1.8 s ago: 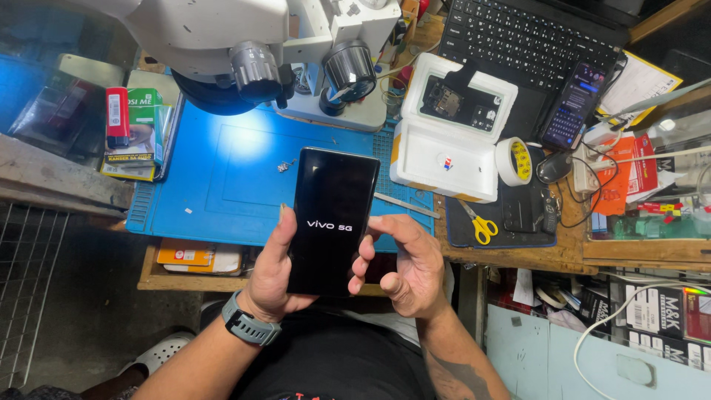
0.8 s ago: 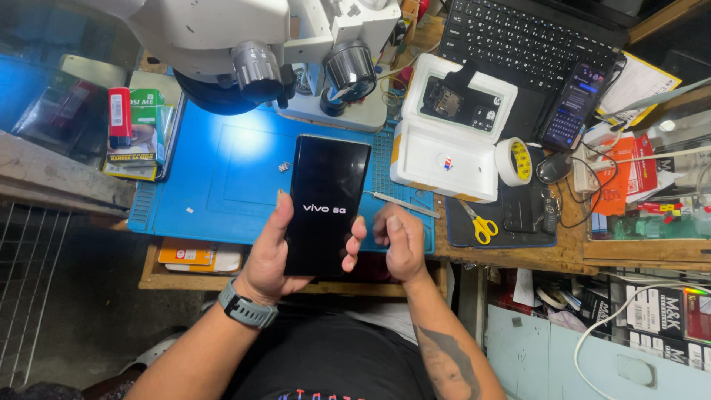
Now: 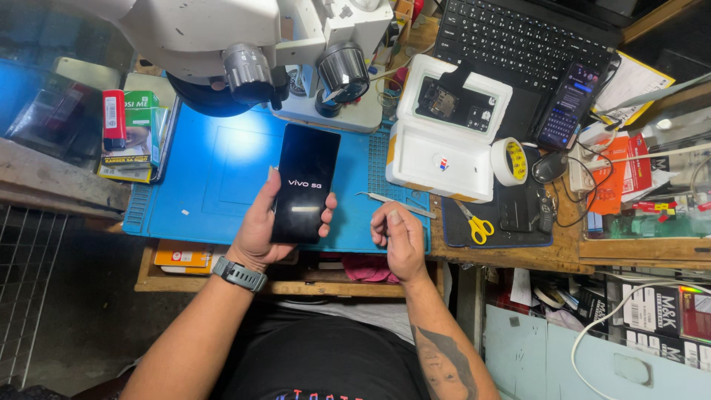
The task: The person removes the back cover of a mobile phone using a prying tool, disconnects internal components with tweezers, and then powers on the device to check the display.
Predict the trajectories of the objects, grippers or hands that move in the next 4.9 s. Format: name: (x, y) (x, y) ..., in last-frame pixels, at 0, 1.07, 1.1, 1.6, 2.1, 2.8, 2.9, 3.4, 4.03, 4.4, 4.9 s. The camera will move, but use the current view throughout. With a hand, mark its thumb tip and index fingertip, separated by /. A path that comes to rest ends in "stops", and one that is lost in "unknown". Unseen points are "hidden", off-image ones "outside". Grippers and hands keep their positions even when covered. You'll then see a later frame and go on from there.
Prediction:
right hand: (395, 212)/(376, 226) (385, 214)/(373, 223) (384, 214)/(373, 224) (382, 214)/(373, 224) stops

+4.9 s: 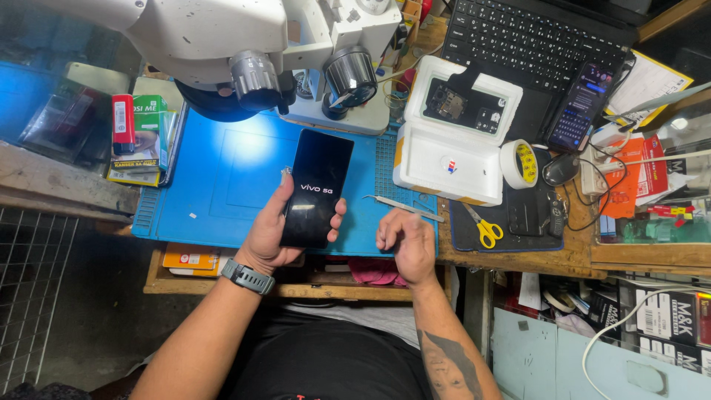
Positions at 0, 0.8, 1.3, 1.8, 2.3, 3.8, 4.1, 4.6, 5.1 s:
black vivo smartphone: (317, 189) (317, 203) (312, 209) stops
metal tweezers: (409, 208) (409, 208) (409, 208) (398, 211) (413, 217) (416, 224) stops
left hand: (283, 172)/(334, 186) (325, 234)/(344, 197) (320, 236)/(340, 204) (316, 232)/(340, 202) (318, 232)/(341, 202) (306, 232)/(306, 173) (306, 232)/(300, 177) (307, 232)/(301, 183) (310, 234)/(304, 172)
right hand: (413, 216)/(389, 244) (419, 217)/(384, 247) (415, 215)/(383, 241) (395, 214)/(401, 206) (401, 227)/(412, 212) (342, 253)/(367, 206) (347, 252)/(370, 211) (346, 257)/(366, 213) (423, 164)/(446, 139)

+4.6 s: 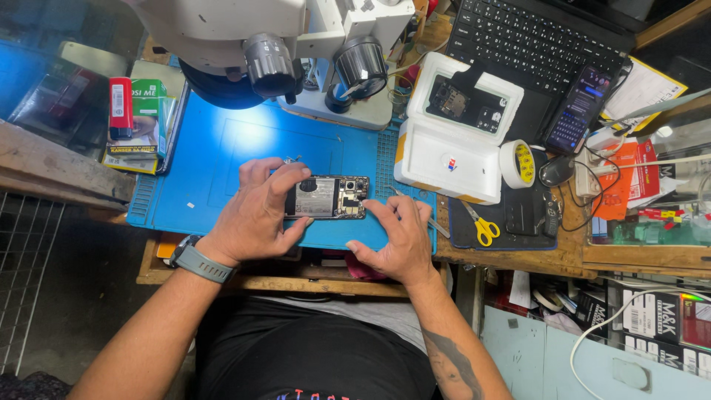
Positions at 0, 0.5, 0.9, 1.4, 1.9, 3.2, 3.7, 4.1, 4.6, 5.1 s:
black motherboard cover with flap: (454, 94) (454, 94) (459, 91) (470, 100) (382, 240) (340, 213) (330, 213) (311, 199) (311, 200) (341, 198)
left hand: (307, 221)/(305, 170) (310, 223)/(307, 158) (317, 224)/(300, 154) (309, 221)/(280, 149) (297, 205)/(261, 140) (336, 243)/(340, 177) (330, 236)/(326, 166) (316, 224)/(292, 152) (317, 225)/(291, 151) (342, 228)/(350, 144)
right hand: (345, 247)/(367, 204) (426, 156)/(451, 132) (442, 106)/(487, 75) (449, 123)/(496, 88) (390, 258)/(393, 226) (348, 242)/(355, 177) (350, 242)/(362, 175) (347, 244)/(368, 185) (348, 249)/(367, 187) (355, 245)/(388, 189)

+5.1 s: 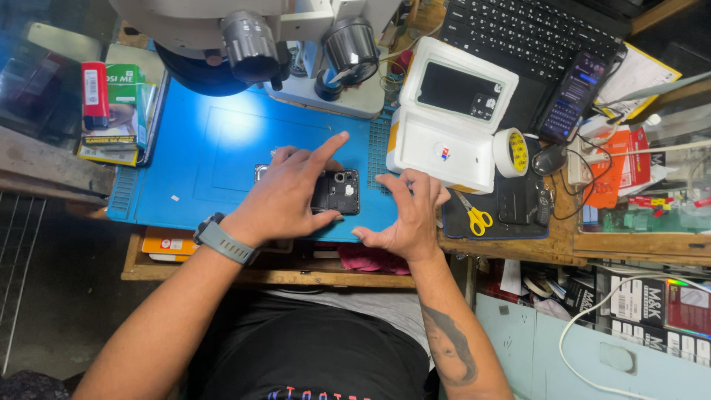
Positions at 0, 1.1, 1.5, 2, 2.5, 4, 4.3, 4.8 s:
left hand: (335, 221)/(342, 134) (339, 220)/(344, 127) (338, 222)/(341, 154) (325, 222)/(340, 195) stops
right hand: (349, 238)/(381, 181) (346, 247)/(360, 197) (347, 247)/(361, 196) (346, 249)/(356, 196) (349, 251)/(356, 201) (345, 268)/(358, 219) (344, 267)/(347, 218) (343, 269)/(348, 218)

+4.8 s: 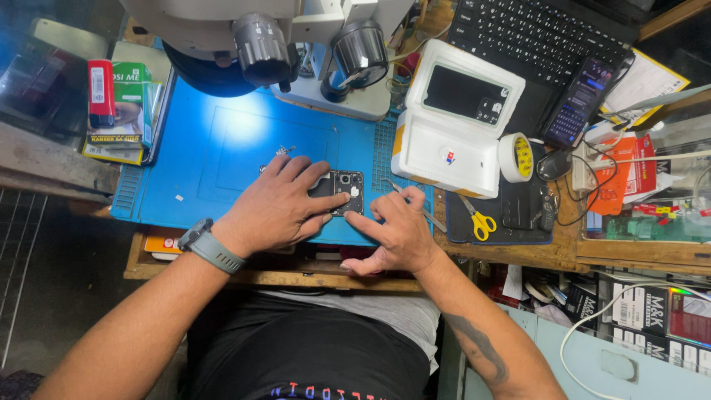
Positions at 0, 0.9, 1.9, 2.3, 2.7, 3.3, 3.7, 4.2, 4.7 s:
left hand: (323, 220)/(348, 197) (334, 218)/(343, 180) (338, 215)/(338, 159) (334, 223)/(353, 197) (333, 223)/(353, 201) (318, 227)/(347, 199) (325, 220)/(351, 198) stops
right hand: (344, 269)/(350, 218) (343, 252)/(366, 198) (341, 252)/(365, 194) (340, 250)/(365, 193) (342, 251)/(368, 208) (342, 264)/(345, 212) (344, 258)/(341, 210) (349, 253)/(369, 209) (368, 202)/(373, 204)

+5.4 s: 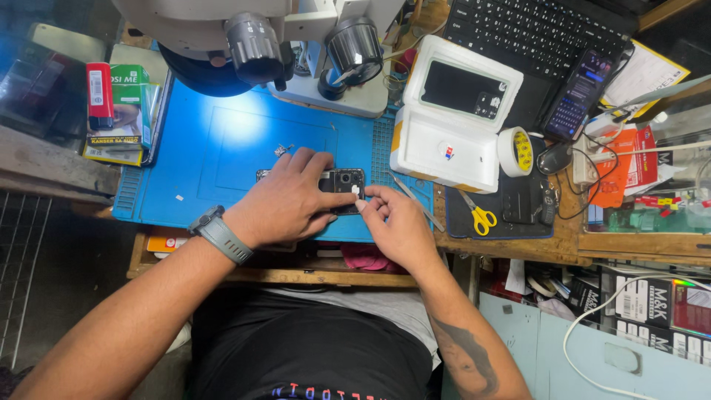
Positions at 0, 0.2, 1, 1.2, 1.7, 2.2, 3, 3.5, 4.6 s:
black vivo smartphone: (313, 191) (313, 189) (337, 248) (334, 284) (331, 295) (333, 296) (342, 287) (337, 292) (331, 243)
black motherboard cover with flap: (341, 188) (341, 186) (344, 218) (341, 255) (337, 266) (339, 266) (347, 258) (345, 263) (350, 224)
left hand: (330, 220)/(354, 198) (328, 219)/(355, 195) (348, 220)/(338, 179) (346, 248)/(343, 227) (342, 253)/(344, 247) (344, 250)/(345, 249) (339, 257)/(353, 253) (326, 248)/(341, 259) (348, 269)/(319, 205)
right hand: (360, 208)/(366, 194) (356, 213)/(365, 195) (372, 206)/(362, 185) (367, 242)/(353, 222) (363, 254)/(349, 234) (363, 250)/(351, 234) (372, 238)/(359, 229) (372, 242)/(359, 233) (384, 220)/(376, 211)

